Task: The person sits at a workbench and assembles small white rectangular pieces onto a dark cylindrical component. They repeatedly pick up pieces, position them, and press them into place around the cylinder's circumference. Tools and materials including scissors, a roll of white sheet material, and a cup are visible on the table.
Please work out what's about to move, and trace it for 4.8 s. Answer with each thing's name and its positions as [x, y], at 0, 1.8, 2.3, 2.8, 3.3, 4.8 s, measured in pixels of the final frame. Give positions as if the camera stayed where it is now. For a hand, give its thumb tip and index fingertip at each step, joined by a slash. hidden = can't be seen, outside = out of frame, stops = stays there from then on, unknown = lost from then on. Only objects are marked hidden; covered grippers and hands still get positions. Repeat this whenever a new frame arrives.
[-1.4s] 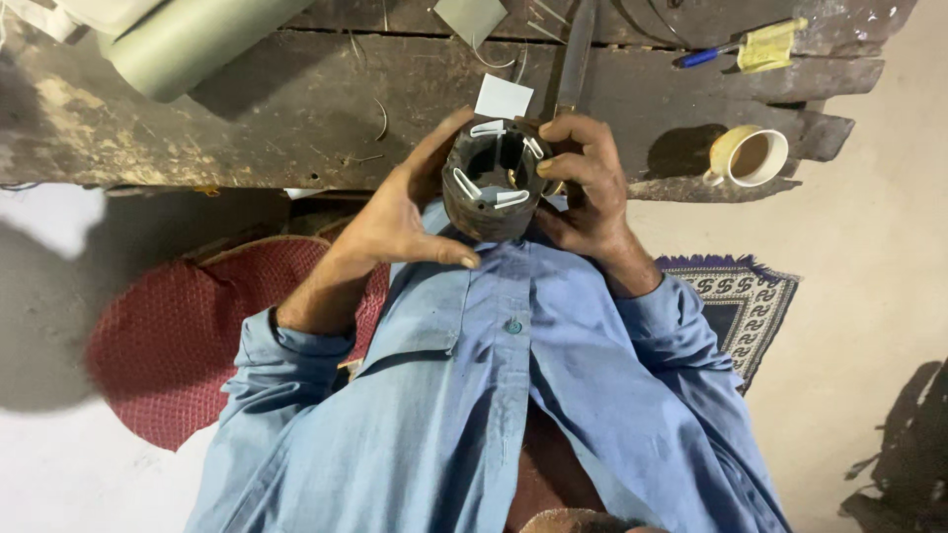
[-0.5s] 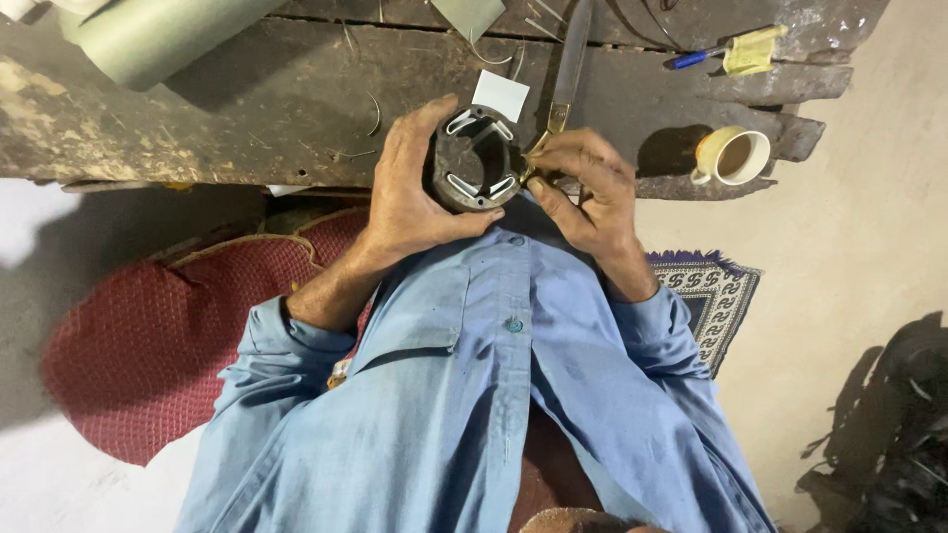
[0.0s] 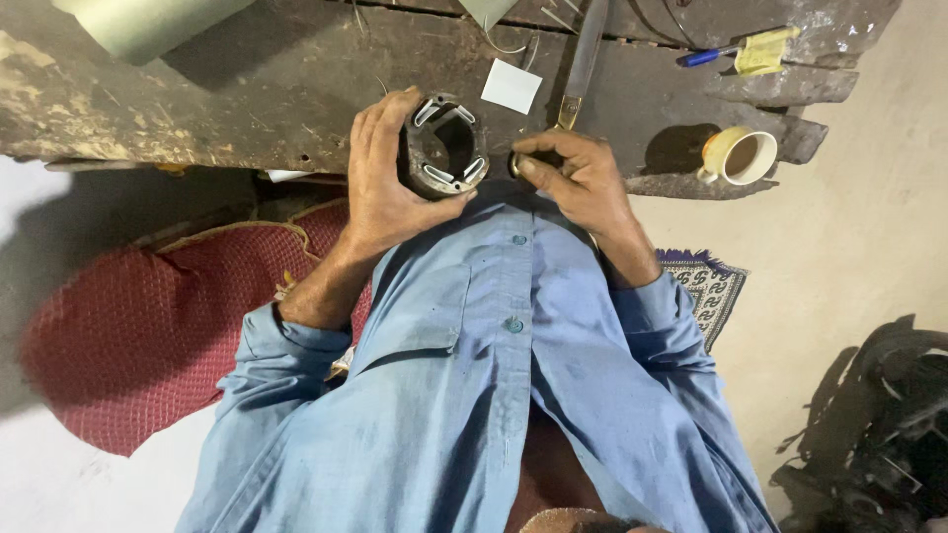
dark cylindrical motor stator: [443, 148] [466, 103] [462, 105] [469, 78] [465, 66] [466, 80]
wooden drawer of tools: hidden [413, 194] [411, 203] [414, 187] [390, 208] [401, 199]
small white roll: hidden hidden [302, 229] [302, 229] [302, 229] [351, 232]
right hand: [523, 167]/[520, 148] [527, 142]/[542, 92] [460, 133]/[443, 50] [464, 110]/[450, 27] [469, 110]/[456, 12] [454, 122]/[446, 36]

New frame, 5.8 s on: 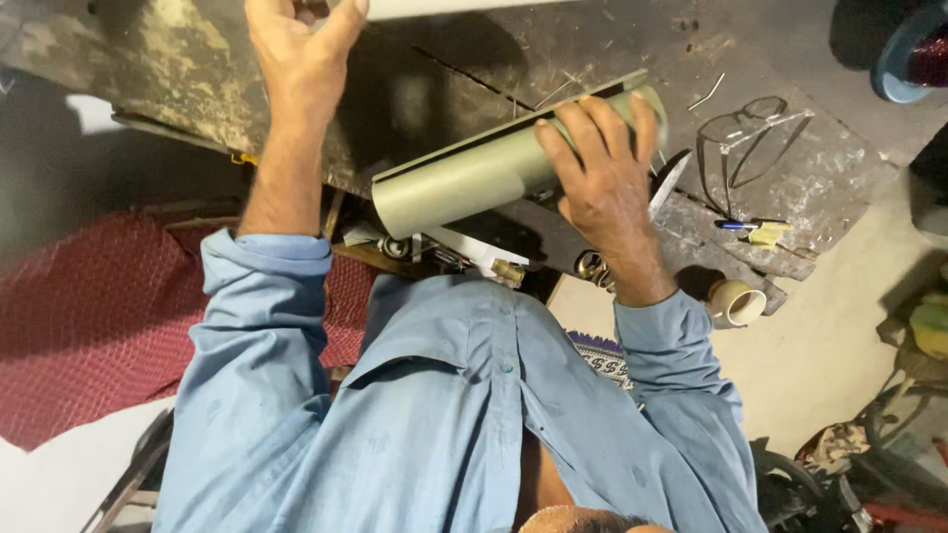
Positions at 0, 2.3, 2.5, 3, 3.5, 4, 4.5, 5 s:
brass-handled scissors: [652, 210] [652, 210] [652, 210] [627, 218] [681, 203] stops
large white sheet roll: [452, 6] [352, 38] [333, 44] [402, 109] stops
left hand: [362, 17]/[344, 13] [269, 86]/[243, 87] [297, 104]/[228, 83] [505, 191]/[466, 139] [541, 195]/[517, 143] [500, 219]/[466, 183] [514, 265]/[484, 239] [560, 246]/[547, 211]

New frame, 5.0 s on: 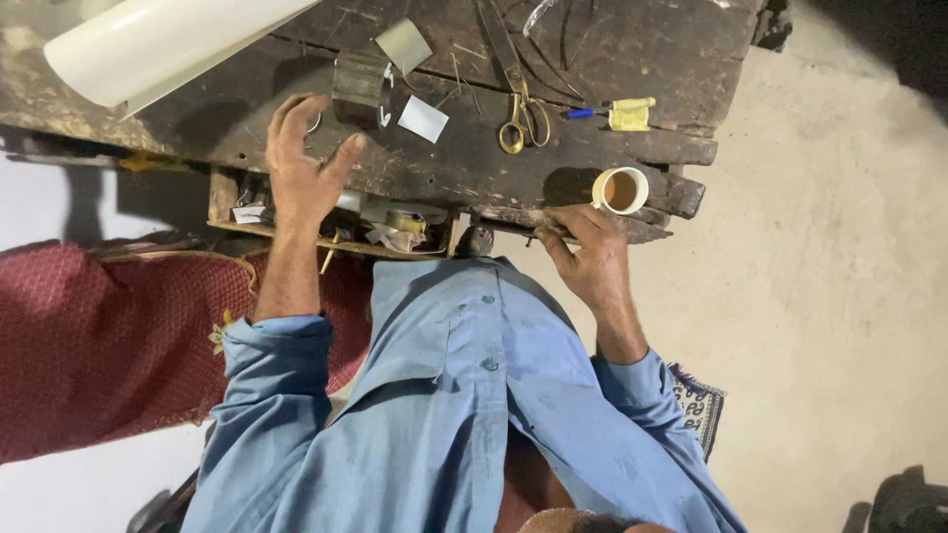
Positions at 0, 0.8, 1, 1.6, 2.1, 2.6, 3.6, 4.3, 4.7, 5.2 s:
small white rectangular piece: [422, 118] [422, 118] [422, 118] [422, 118] [422, 118] [422, 118] [452, 156] [435, 177] [417, 188] [425, 215]
left hand: [359, 145]/[321, 105] [328, 174]/[304, 136] [324, 154]/[305, 113] [345, 103]/[322, 60] [329, 133]/[294, 96] [349, 173]/[331, 154] [439, 148]/[440, 144] [422, 179]/[426, 174] [417, 196]/[417, 190] [418, 218]/[415, 215]
right hand: [540, 231]/[548, 211] [380, 206]/[372, 150] [368, 231]/[372, 218] [441, 171]/[450, 161] [430, 194]/[439, 180] [441, 207]/[445, 186] [465, 207]/[470, 197] [443, 189]/[444, 173] [434, 193]/[434, 186] [439, 213]/[436, 202]

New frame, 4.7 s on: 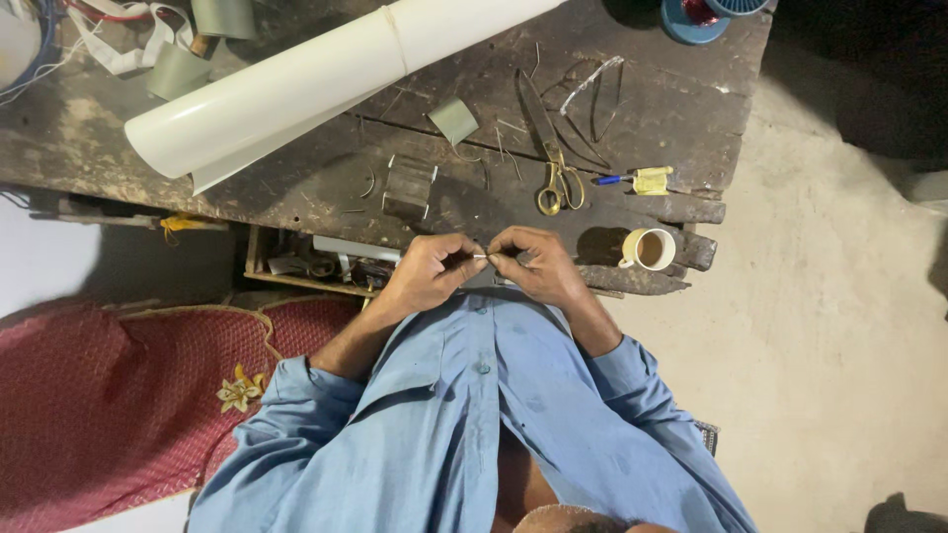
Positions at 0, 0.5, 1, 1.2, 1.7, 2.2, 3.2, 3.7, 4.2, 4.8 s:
small white rectangular piece: [481, 256] [496, 283] [496, 270] [497, 265] [499, 263] [406, 237] [495, 261] [488, 252] [488, 232] [490, 221]
left hand: [483, 264]/[480, 257] [489, 285]/[485, 282] [493, 275]/[486, 268] [495, 271]/[487, 265] [492, 266]/[487, 261] [390, 226]/[391, 234] [498, 272]/[488, 264] [466, 236]/[460, 239] [474, 237]/[475, 234] [470, 223]/[468, 217]
right hand: [494, 259]/[494, 253] [508, 280]/[505, 271] [504, 271]/[505, 261] [503, 266]/[506, 257] [505, 262]/[507, 254] [550, 238]/[545, 237] [506, 268]/[499, 255] [530, 231]/[529, 227] [504, 248]/[499, 234] [514, 225]/[509, 210]

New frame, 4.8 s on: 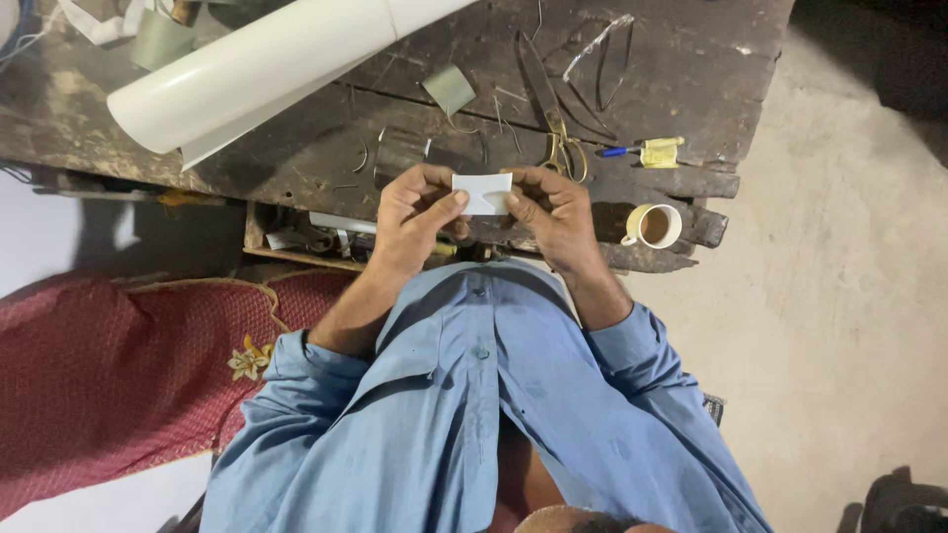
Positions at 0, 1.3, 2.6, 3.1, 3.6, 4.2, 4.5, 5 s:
small white rectangular piece: [481, 194] [471, 219] [508, 210] [505, 187] stops
small grey-green paper piece: [449, 90] [449, 90] hidden [445, 112] [379, 184] [349, 185] [360, 189] [383, 189]
brass-handled scissors: [558, 129] [558, 129] [558, 129] [558, 129] [560, 133] [564, 130] [566, 152] [566, 162]
left hand: [461, 196]/[459, 189] [476, 230]/[475, 199] unknown
right hand: [508, 198]/[503, 182] [495, 230]/[494, 218] [521, 219]/[526, 192] [522, 196]/[535, 164] [545, 183]/[551, 168] [558, 159]/[574, 133] [547, 178]/[566, 172] [556, 199]/[572, 183]

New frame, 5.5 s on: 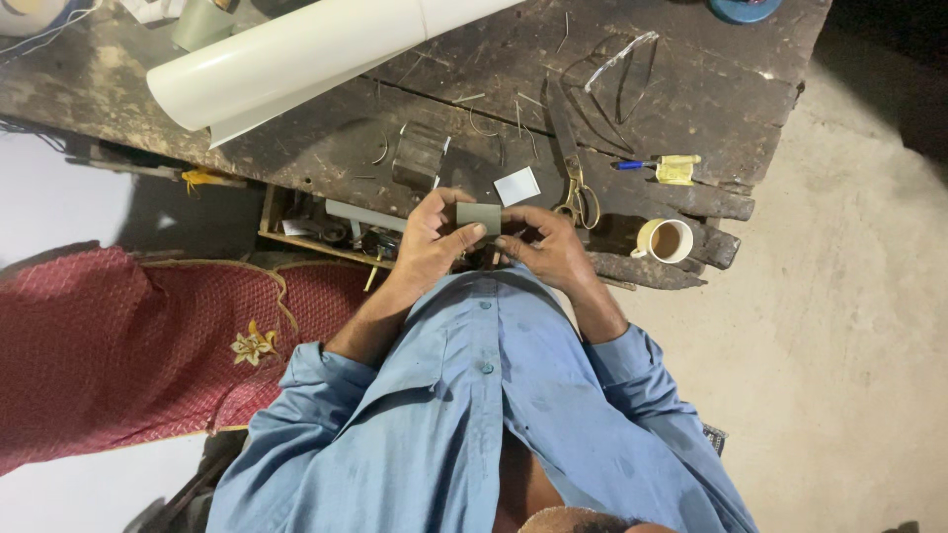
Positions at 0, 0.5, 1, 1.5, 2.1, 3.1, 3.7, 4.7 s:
dark cylindrical motor stator: [421, 155] [421, 155] [421, 155] [418, 166] [406, 164] [417, 177] [428, 173] [422, 181]
small grey-green paper piece: [478, 221] [480, 213] [509, 213] [502, 225] [506, 220] [507, 185] [522, 185] hidden
left hand: [480, 228]/[471, 204] [480, 223]/[475, 200] [430, 220]/[414, 146] [416, 204]/[434, 127] [426, 198]/[390, 120] [428, 219]/[424, 143] [459, 203]/[377, 128] [400, 174]/[368, 126]
right hand: [499, 244]/[502, 224] [498, 234]/[502, 231] [523, 228]/[529, 224] [515, 233]/[518, 228] [518, 227]/[523, 224] [509, 179]/[518, 156] [455, 174]/[451, 155] [430, 170]/[434, 155]

